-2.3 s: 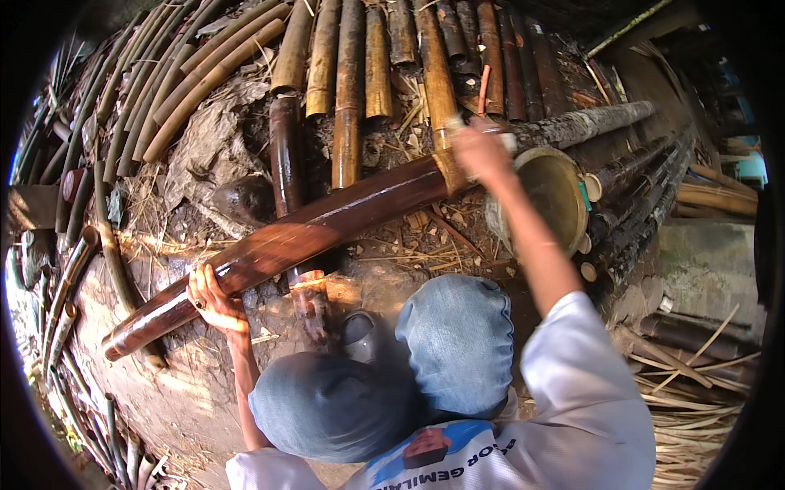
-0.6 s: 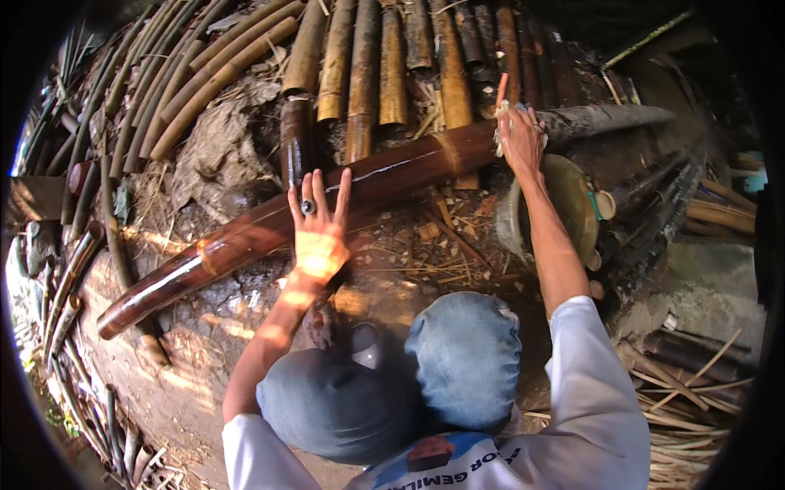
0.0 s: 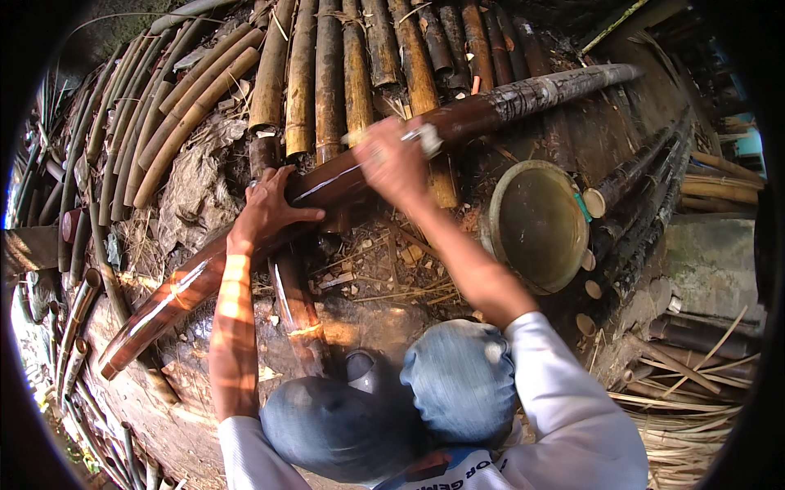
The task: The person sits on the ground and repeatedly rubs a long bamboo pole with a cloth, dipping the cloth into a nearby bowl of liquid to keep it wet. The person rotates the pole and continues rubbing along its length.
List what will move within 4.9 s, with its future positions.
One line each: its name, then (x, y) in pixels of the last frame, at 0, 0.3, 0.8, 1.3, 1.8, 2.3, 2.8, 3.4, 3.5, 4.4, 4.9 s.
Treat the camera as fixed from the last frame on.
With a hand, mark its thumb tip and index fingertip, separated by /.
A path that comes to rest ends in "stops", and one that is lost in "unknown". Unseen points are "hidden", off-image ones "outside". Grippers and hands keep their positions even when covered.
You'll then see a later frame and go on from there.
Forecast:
long dark brown bamboo pole: (350, 175) (352, 167) (373, 197) (319, 234) (358, 220) (358, 223) (352, 221) (359, 218) (353, 228) (367, 208) (365, 212)
small whitish cloth: (420, 138) (475, 102) (433, 137) (369, 190) (436, 161) (469, 148) (477, 136) (503, 133) (405, 168) (502, 139) (471, 149)
left hand: (327, 220)/(293, 165) (337, 214)/(315, 154) (281, 296)/(254, 245) (233, 339)/(207, 295) (247, 335)/(226, 302) (257, 350)/(216, 309) (233, 329)/(210, 303) (247, 333)/(214, 291) (247, 331)/(215, 295) (236, 321)/(211, 275) (217, 296)/(201, 277)
right hand: (370, 144)/(370, 138) (442, 89)/(447, 86) (424, 150)/(421, 139) (325, 211)/(321, 194) (382, 176)/(392, 146) (419, 155)/(430, 132) (414, 152)/(423, 151) (450, 131)/(455, 119) (369, 196)/(377, 181) (443, 142)/(451, 141) (417, 155)/(426, 157)

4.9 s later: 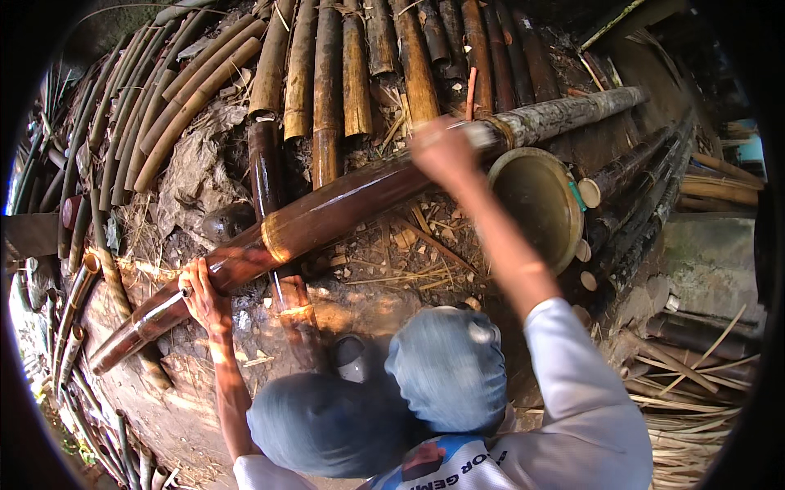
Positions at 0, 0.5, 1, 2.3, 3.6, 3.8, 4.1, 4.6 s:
long dark brown bamboo pole: (362, 196) (339, 201) (359, 196) (346, 183) (338, 178) (338, 183) (347, 176) (380, 163)
small whitish cloth: (466, 135) (410, 147) (467, 132) (461, 135) (499, 131) (530, 191) (496, 151) (513, 106)
left hand: (213, 277)/(198, 256) (221, 282)/(199, 251) (231, 286)/(208, 244) (229, 264)/(207, 213) (247, 255)/(232, 202) (253, 266)/(235, 208) (328, 225)/(297, 167) (361, 207)/(340, 145)
right hand: (412, 139)/(422, 142) (366, 162)/(372, 161) (405, 151)/(415, 147) (405, 138)/(411, 133) (491, 128)/(491, 128) (519, 187)/(529, 186) (488, 141)/(487, 138) (475, 95)/(482, 99)

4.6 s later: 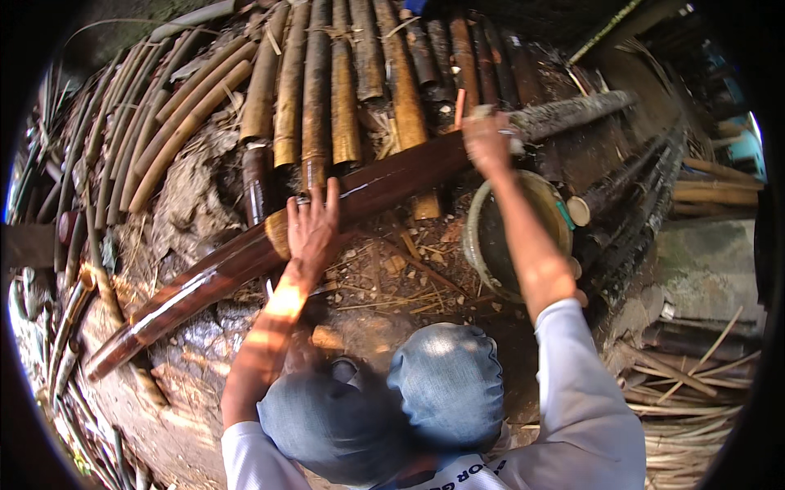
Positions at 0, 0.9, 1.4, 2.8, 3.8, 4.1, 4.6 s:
long dark brown bamboo pole: (368, 191) (321, 236) (335, 233) (339, 218) (333, 222) (327, 214) (315, 229)
small whitish cloth: (500, 129) (480, 143) (480, 144) (482, 129) (475, 130) (407, 149) (369, 181)
left hand: (351, 235)/(328, 174) (240, 323)/(213, 275) (253, 322)/(228, 276) (252, 313)/(220, 272) (234, 339)/(195, 299) (224, 332)/(189, 290) (227, 333)/(192, 298)
right hand: (462, 120)/(469, 122) (426, 135)/(447, 123) (429, 149)/(431, 154) (431, 127)/(435, 120) (416, 143)/(423, 126) (380, 158)/(390, 138) (336, 198)/(342, 172)

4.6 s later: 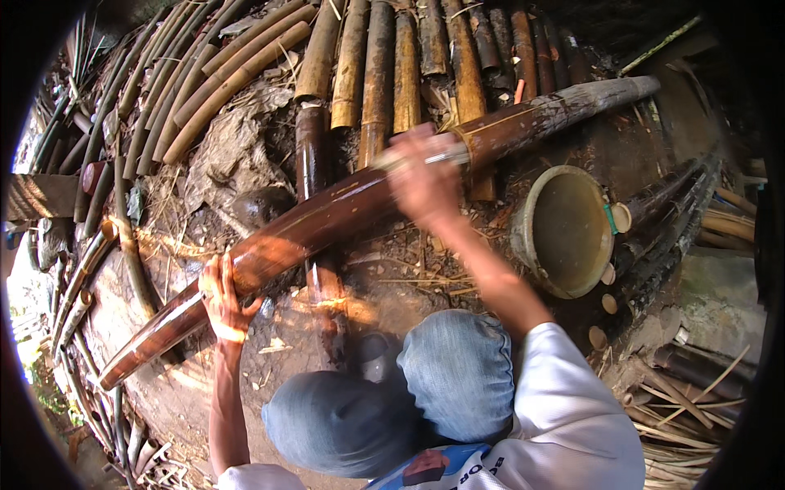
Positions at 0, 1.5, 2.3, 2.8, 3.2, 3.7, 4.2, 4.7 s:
long dark brown bamboo pole: (365, 196) (385, 185) (390, 165) (344, 185) (371, 167) (394, 143) (375, 146) (398, 152)
small whitish cloth: (432, 154) (504, 129) (378, 154) (308, 188) (525, 109) (553, 220) (418, 124) (465, 119)
left hand: (257, 294)/(225, 254) (257, 291)/(224, 240) (241, 273)/(214, 222) (252, 272)/(220, 224) (251, 272)/(222, 212) (345, 131)/(331, 134) (361, 138)/(325, 118) (350, 208)/(328, 152)
right hand: (397, 166)/(405, 141) (487, 124)/(501, 102) (356, 169)/(358, 148) (290, 233)/(283, 209) (526, 92)/(526, 94) (547, 216)/(557, 218) (400, 139)/(397, 116) (446, 132)/(453, 111)

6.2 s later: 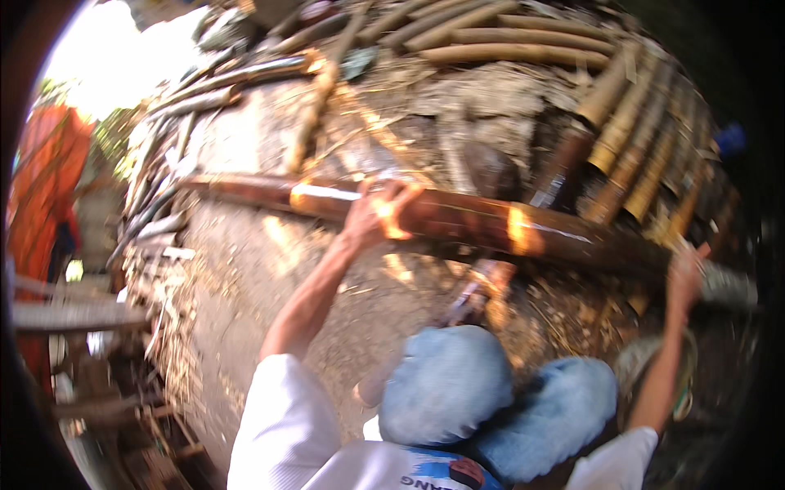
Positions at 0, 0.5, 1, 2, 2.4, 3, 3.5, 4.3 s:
long dark brown bamboo pole: (497, 225) (493, 211) (524, 223) (564, 237) (557, 226) (559, 220) (561, 234) (572, 230)
small whitish cloth: (684, 255) (688, 271) (691, 298) (644, 249) (612, 220) (603, 219) (629, 232) (646, 247)
left hand: (408, 237)/(418, 188) (407, 215)/(420, 161) (405, 204)/(414, 163) (397, 203)/(406, 154) (411, 190)/(402, 135) (483, 210)/(479, 146) (465, 226)/(483, 173) (458, 223)/(472, 164)
right hand: (678, 245)/(680, 237) (675, 250)/(677, 246) (687, 277)/(697, 271) (621, 241)/(634, 232) (592, 220)/(601, 212) (576, 217)/(587, 206) (603, 223)/(612, 223) (627, 239)/(640, 226)

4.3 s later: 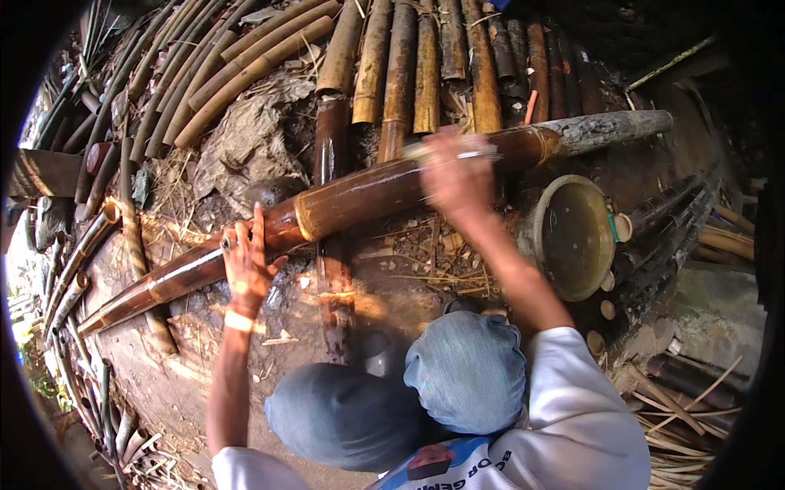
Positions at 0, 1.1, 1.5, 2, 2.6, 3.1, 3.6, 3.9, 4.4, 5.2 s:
long dark brown bamboo pole: (380, 191) (375, 191) (403, 182) (419, 179) (412, 192) (409, 197) (384, 200) (383, 195) (381, 204) (399, 185)
small whitish cloth: (454, 152) (437, 141) (354, 191) (371, 188) (362, 197) (366, 197) (432, 156) (510, 131) (476, 149) (349, 187)
left hand: (283, 266)/(255, 214) (264, 269)/(239, 218) (263, 275)/(239, 224) (261, 276)/(238, 229) (260, 281)/(234, 242) (269, 279)/(240, 235) (247, 270)/(230, 243) (235, 271)/(218, 240) (262, 275)/(237, 229) (249, 262)/(233, 236)
right hand: (428, 162)/(433, 140) (422, 152)/(425, 135) (346, 205)/(347, 179) (364, 203)/(359, 179) (345, 232)/(345, 199) (344, 215)/(350, 192) (400, 166)/(414, 156) (483, 132)/(488, 125) (455, 153)/(459, 138) (322, 209)/(323, 190)

